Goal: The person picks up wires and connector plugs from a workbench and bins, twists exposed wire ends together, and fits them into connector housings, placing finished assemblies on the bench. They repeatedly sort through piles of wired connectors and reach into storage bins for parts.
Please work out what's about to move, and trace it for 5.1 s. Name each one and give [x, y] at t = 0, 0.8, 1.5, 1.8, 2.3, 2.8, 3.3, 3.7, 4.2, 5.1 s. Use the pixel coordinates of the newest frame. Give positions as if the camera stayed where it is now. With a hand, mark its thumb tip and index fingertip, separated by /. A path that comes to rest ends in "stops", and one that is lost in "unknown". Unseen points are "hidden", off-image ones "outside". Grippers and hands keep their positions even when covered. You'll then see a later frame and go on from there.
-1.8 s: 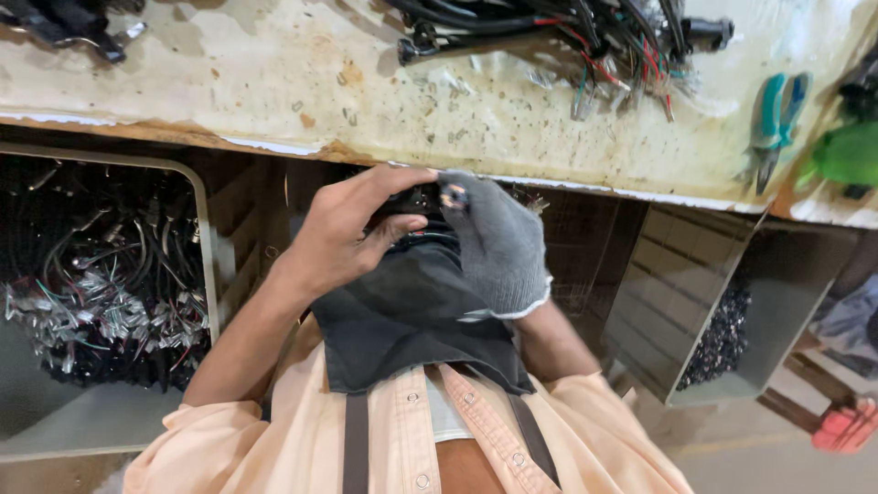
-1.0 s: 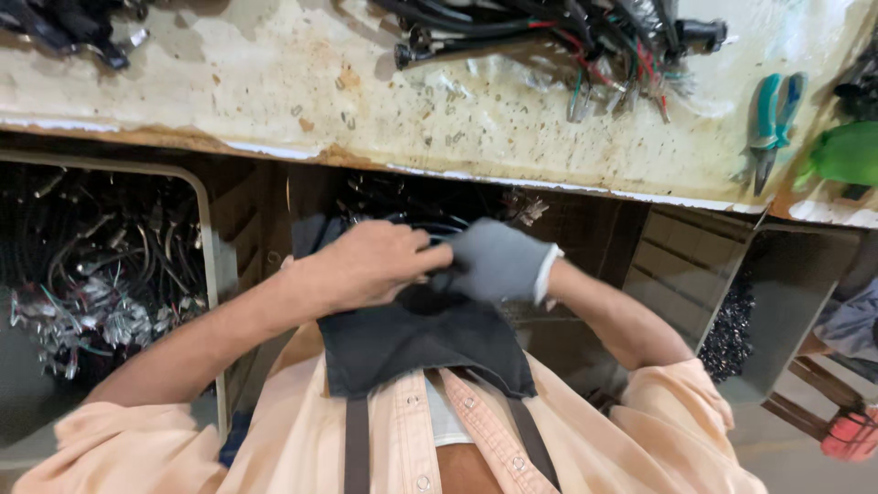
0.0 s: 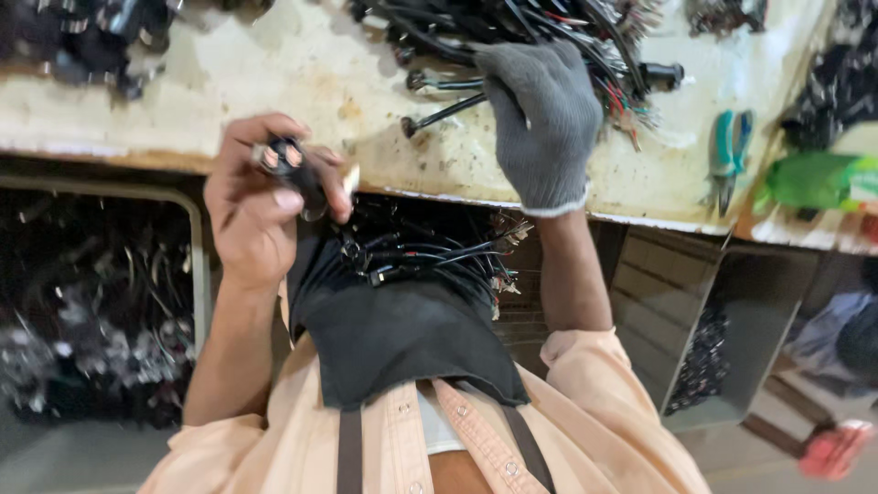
black connector housing: [294, 170] [470, 159] [348, 194] [370, 195] [383, 199] [392, 225] [386, 245] [396, 260] [422, 249] [398, 264]
black cable with plug and colored wires: hidden hidden [500, 79] [489, 85] [477, 75] [433, 113] [436, 133] [414, 151] [438, 138] [458, 254]
bunch of black cables: [535, 34] [547, 74] stops
left hand: [287, 185]/[293, 124] [490, 175]/[489, 110] [378, 197]/[368, 172] [396, 200]/[388, 175] [410, 212]/[403, 187] [408, 244]/[406, 202] [408, 257]/[403, 222] [421, 277]/[408, 236] [434, 260]/[434, 221] [423, 259]/[441, 231]
right hand: [485, 78]/[487, 63] [649, 91]/[719, 50] [562, 187]/[594, 149] [507, 178]/[514, 162] [497, 175]/[503, 169] [431, 235]/[430, 226] [413, 245]/[423, 215] [416, 265]/[440, 256] [448, 259]/[464, 242] [565, 190]/[567, 168]

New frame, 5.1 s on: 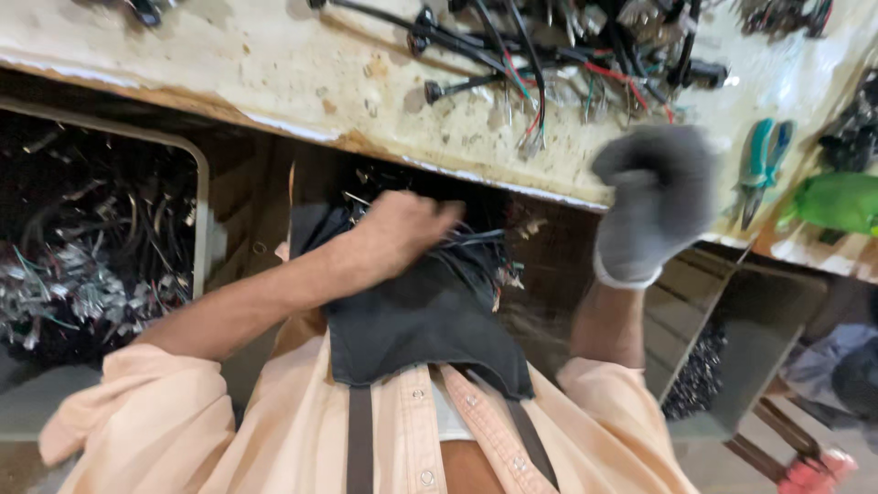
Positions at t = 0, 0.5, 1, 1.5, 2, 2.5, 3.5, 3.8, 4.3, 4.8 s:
black connector housing: hidden hidden [399, 135] [430, 249] [396, 242] [396, 242] hidden hidden hidden hidden
black cable with plug and colored wires: hidden hidden [504, 214] [502, 256] [466, 236] [466, 236] hidden hidden hidden hidden
black connector housing: hidden hidden hidden hidden hidden [412, 110] [429, 212] [437, 236] [415, 252] [389, 253]
black cable with plug and colored wires: hidden hidden [495, 71] [495, 71] [522, 57] [534, 154] [559, 234] [520, 254] [464, 258] [464, 258]
black cable with plug and colored wires: [494, 78] [494, 78] [494, 78] [494, 78] [494, 78] [494, 78] [494, 78] [494, 78] [499, 82] [533, 217]
left hand: [435, 239]/[457, 212] [270, 22]/[256, 8] [394, 159]/[408, 123] [437, 271]/[444, 238] unknown
right hand: [602, 179]/[607, 156] [618, 71]/[631, 33] [468, 190]/[468, 180] [470, 264]/[484, 260] [504, 76]/[494, 39] [455, 146]/[459, 118] [441, 237]/[461, 224] [460, 260]/[470, 247] [443, 87]/[430, 52] [474, 202]/[468, 185]

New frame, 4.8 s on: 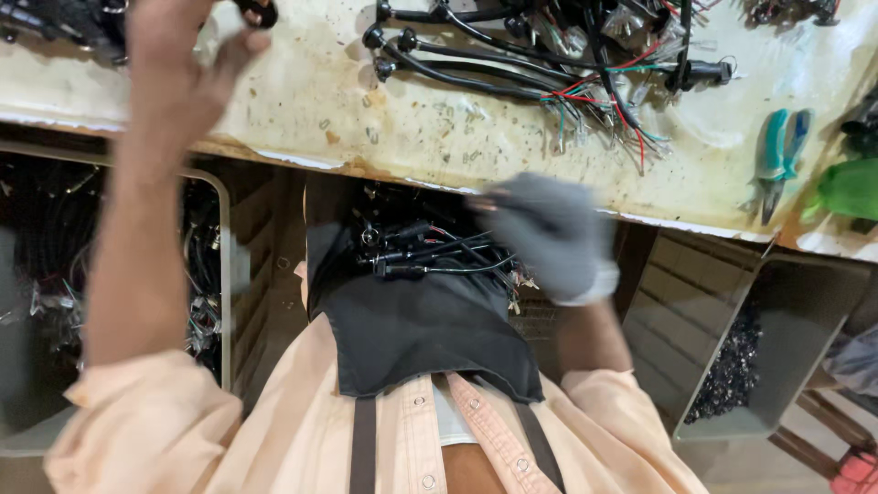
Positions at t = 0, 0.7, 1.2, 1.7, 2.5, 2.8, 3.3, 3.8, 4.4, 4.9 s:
black connector housing: [255, 11] [428, 254] [396, 280] [396, 280] hidden hidden hidden hidden hidden hidden
black cable with plug and colored wires: [538, 226] [500, 264] [460, 272] [460, 272] hidden hidden hidden hidden hidden hidden
black connector housing: hidden hidden hidden hidden [432, 233] [425, 228] [431, 239] [450, 250] [444, 254] [405, 272]
black cable with plug and colored wires: [473, 85] [473, 85] [503, 88] [654, 191] [525, 233] [520, 246] [526, 249] [526, 264] [513, 282] [460, 279]
black cable with plug and colored wires: [473, 69] [473, 69] [473, 69] [473, 69] [473, 69] [473, 69] [473, 69] [473, 69] [473, 69] [411, 101]
left hand: [260, 35]/outside [439, 266]/[446, 230] [363, 161]/[383, 147] [325, 16]/outside [445, 248]/[446, 205] [437, 240]/[439, 206] [451, 253]/[452, 221] [446, 245]/[456, 233] [456, 267]/[461, 236] [382, 208]/[391, 198]
right hand: [479, 216]/[471, 199] [454, 269]/[473, 265] [385, 69]/[401, 38] [671, 145]/[754, 87] [458, 239]/[458, 235] [458, 245]/[458, 230] [459, 252]/[470, 246] [474, 265]/[490, 264] [472, 263]/[473, 261] [334, 107]/[330, 68]

